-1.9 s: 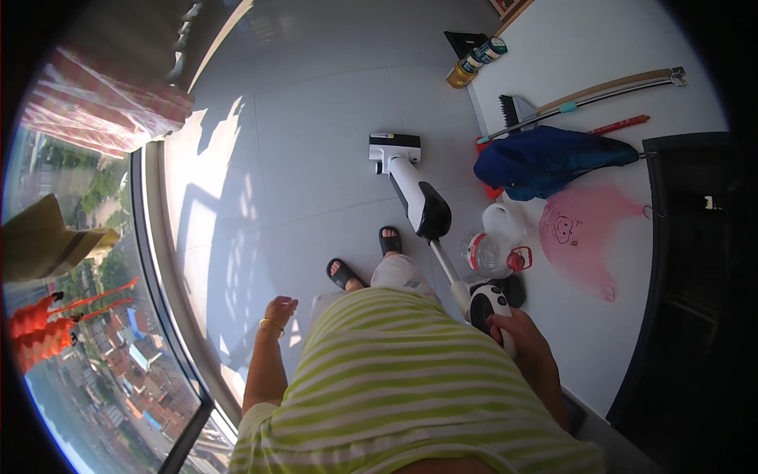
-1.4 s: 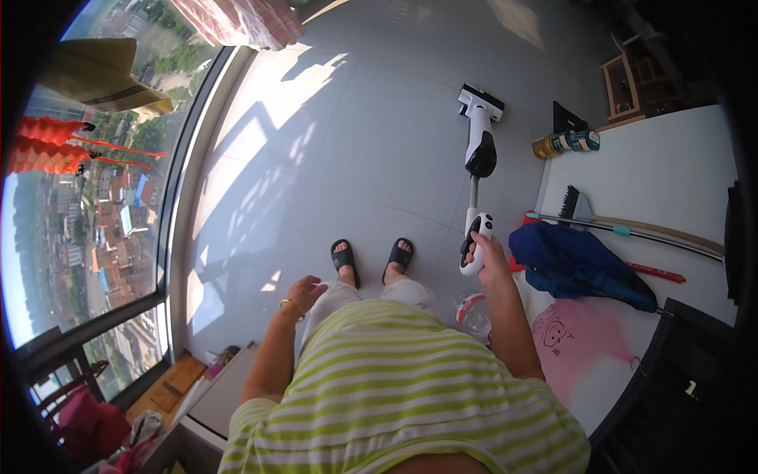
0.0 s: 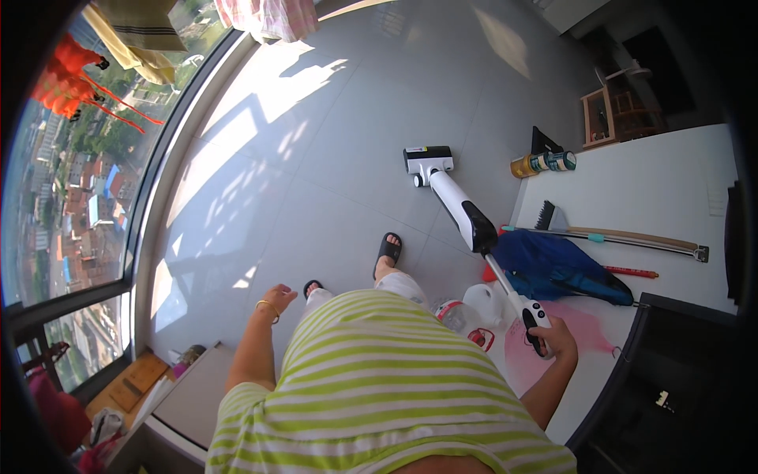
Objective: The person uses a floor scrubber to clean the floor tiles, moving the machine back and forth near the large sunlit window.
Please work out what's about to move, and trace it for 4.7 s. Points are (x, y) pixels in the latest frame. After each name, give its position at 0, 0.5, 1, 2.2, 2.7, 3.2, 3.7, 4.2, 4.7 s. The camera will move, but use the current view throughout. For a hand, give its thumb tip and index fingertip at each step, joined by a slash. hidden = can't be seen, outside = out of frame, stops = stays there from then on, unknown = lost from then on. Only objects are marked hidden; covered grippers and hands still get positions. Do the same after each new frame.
white and black floor scrubber: (473, 225) (445, 117) (437, 72) (364, 4) (359, 3) (437, 13) (408, 18) (319, 27) (343, 19)
left hand: (296, 293)/(289, 290) (346, 248)/(338, 250) (350, 191)/(341, 199) (405, 154)/(400, 166) (422, 133)/(417, 143) (452, 88)/(448, 98) (463, 98)/(462, 108) (439, 100)/(437, 110) (470, 98)/(470, 106)
right hand: (532, 331)/(535, 328) (484, 200)/(487, 199) (505, 141)/(508, 140) (418, 30)/(424, 31) (420, 28)/(423, 28) outside (485, 3)/(485, 0) (378, 16)/(384, 16) (402, 8)/(403, 8)

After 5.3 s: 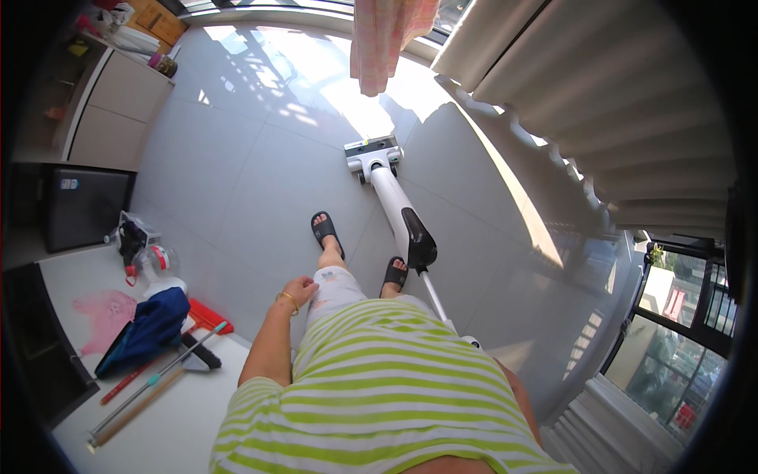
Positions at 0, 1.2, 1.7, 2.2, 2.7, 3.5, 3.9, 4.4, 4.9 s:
white and black floor scrubber: (413, 237) (361, 115) (409, 187) (367, 108) (351, 90) (497, 194) (430, 149) (265, 114) (245, 127)
left hand: (317, 285)/(312, 283) (284, 290)/(281, 292) (329, 284)/(324, 285) (314, 279)/(309, 282) (314, 270)/(312, 274) (391, 302)/(389, 301) (382, 301)/(381, 302) (337, 297)/(337, 301) (352, 299)/(352, 302)
right hand: (460, 365)/(455, 362) (405, 191)/(407, 201) (488, 291)/(491, 294) (420, 189)/(427, 194) (393, 163)/(401, 164) (607, 268)/(610, 263) (560, 203)/(563, 199) (345, 147)/(353, 144) (313, 155)/(320, 150)

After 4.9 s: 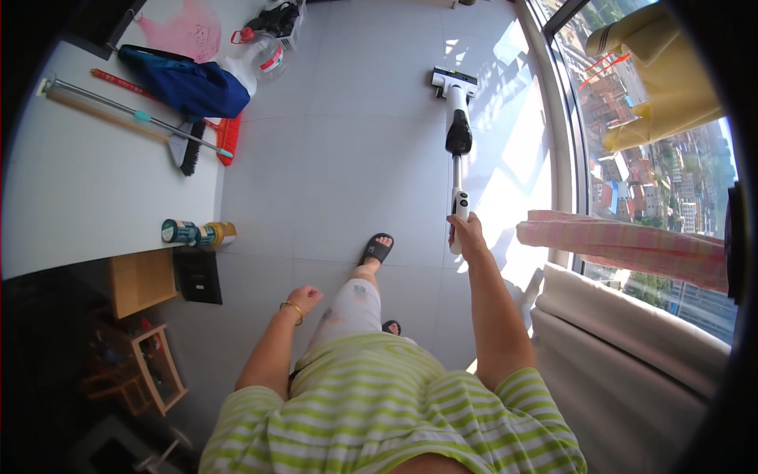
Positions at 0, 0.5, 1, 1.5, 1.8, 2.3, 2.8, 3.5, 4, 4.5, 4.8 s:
white and black floor scrubber: (458, 133) (454, 306) (465, 319) (411, 173) (404, 102) (423, 27) (433, 0) (405, 56) (424, 8) outside (503, 6)
left hand: (321, 294)/(316, 293) (340, 336)/(335, 334) (320, 332)/(317, 332) (278, 285)/(275, 285) (257, 249)/(258, 254) (305, 257)/(304, 260) (304, 191)/(300, 194) (261, 232)/(259, 238) (273, 218)/(270, 226) (305, 136)/(301, 142) (327, 98)/(322, 100)
right hand: (451, 219)/(457, 221) (459, 421)/(463, 420) (484, 442)/(490, 440) (414, 289)/(419, 296) (411, 183)/(413, 193) (431, 76)/(434, 84) (437, 36)/(442, 44) (372, 116)/(373, 128) (387, 8)/(385, 17) (476, 4)/(473, 9) (499, 33)/(497, 38)

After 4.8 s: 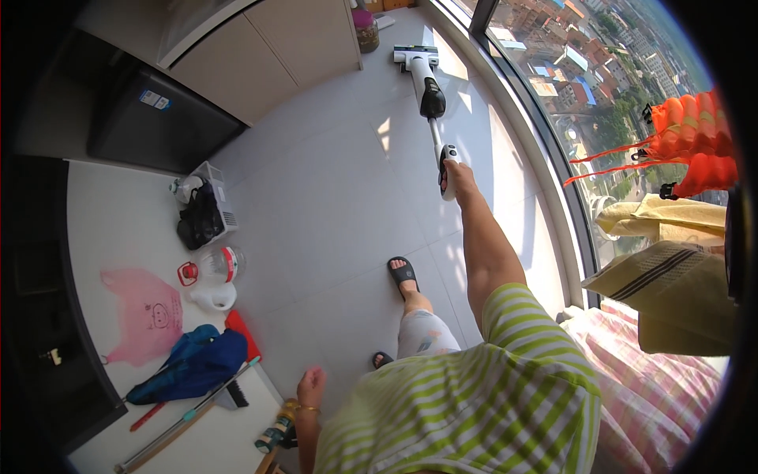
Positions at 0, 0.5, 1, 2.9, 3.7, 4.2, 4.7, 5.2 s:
white and black floor scrubber: (431, 100) (432, 194) (356, 347) (372, 373) (501, 230) (540, 203) (526, 126) (489, 54)
left hand: (323, 375)/(319, 371) (320, 384)/(317, 380) (302, 424)/(275, 404) (281, 441)/(274, 407) (416, 358)/(411, 341) (393, 359)/(383, 352) (423, 389)/(415, 389) (450, 294)/(438, 292)
right hand: (446, 161)/(446, 168) (426, 276)/(425, 281) (288, 406)/(287, 406) (284, 412)/(280, 408) (477, 324)/(473, 323) (581, 277)/(581, 271) (580, 187)/(579, 185) (546, 103)/(547, 106)

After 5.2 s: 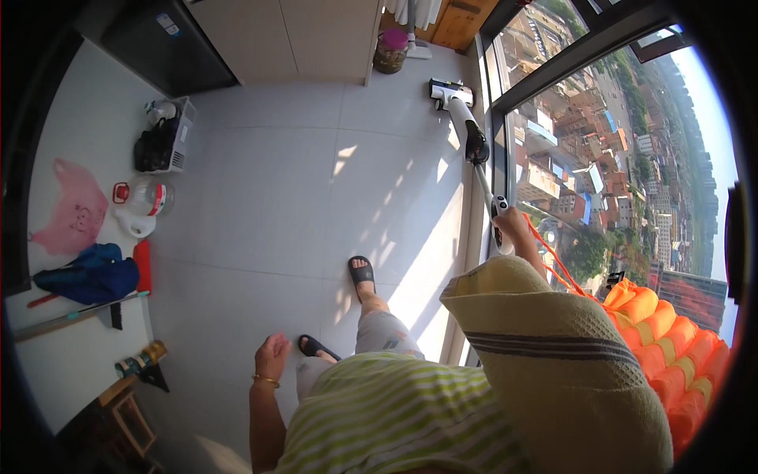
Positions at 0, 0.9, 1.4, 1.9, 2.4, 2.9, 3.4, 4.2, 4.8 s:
white and black floor scrubber: (474, 142) (445, 180) (457, 289) (429, 238) (381, 246) (411, 263) (324, 234) (339, 216) (279, 223)
left hand: (289, 345)/(282, 336) (312, 375)/(304, 370) (304, 409)/(304, 409) (325, 400)/(326, 399) (347, 416)/(344, 413) (328, 392)/(329, 390) (359, 404)/(353, 402) (358, 398)/(355, 397) (383, 400)/(386, 400)
right hand: (499, 221)/(500, 224) (444, 270)/(451, 264) (509, 378)/(508, 370) (479, 317)/(480, 313) (417, 322)/(421, 316) (488, 351)/(489, 344) (389, 296)/(391, 290) (447, 272)/(446, 268) (362, 264)/(363, 257)

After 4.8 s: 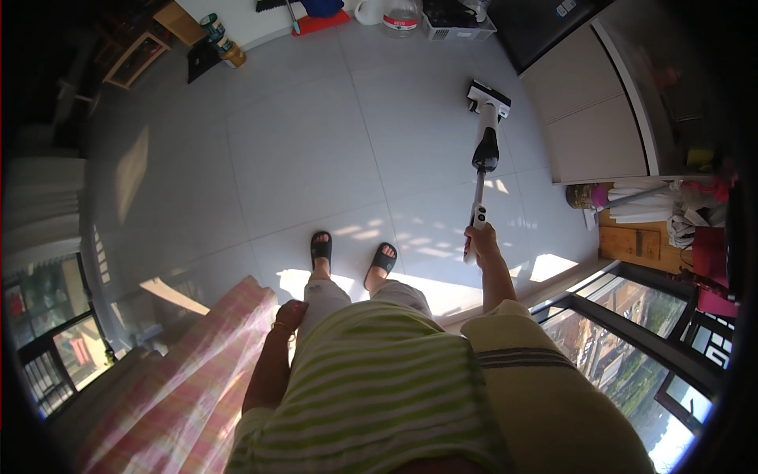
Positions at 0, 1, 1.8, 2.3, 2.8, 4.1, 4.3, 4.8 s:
white and black floor scrubber: (486, 150) (478, 120) (479, 191) (464, 135) (488, 228) (393, 70) (374, 61) (349, 94)
left hand: (311, 303)/(307, 306) (311, 310)/(307, 309) (314, 308)/(310, 305) (319, 308)/(315, 305) (319, 283)/(316, 280) (281, 270)/(280, 272) (282, 260)/(279, 261) (292, 272)/(290, 273)
right hand: (470, 233)/(475, 232) (460, 179)/(465, 180) (491, 305)/(504, 297) (451, 206)/(457, 204) (509, 329)/(515, 325) (460, 135)/(465, 131) (432, 120)/(438, 116) (376, 187)/(384, 183)

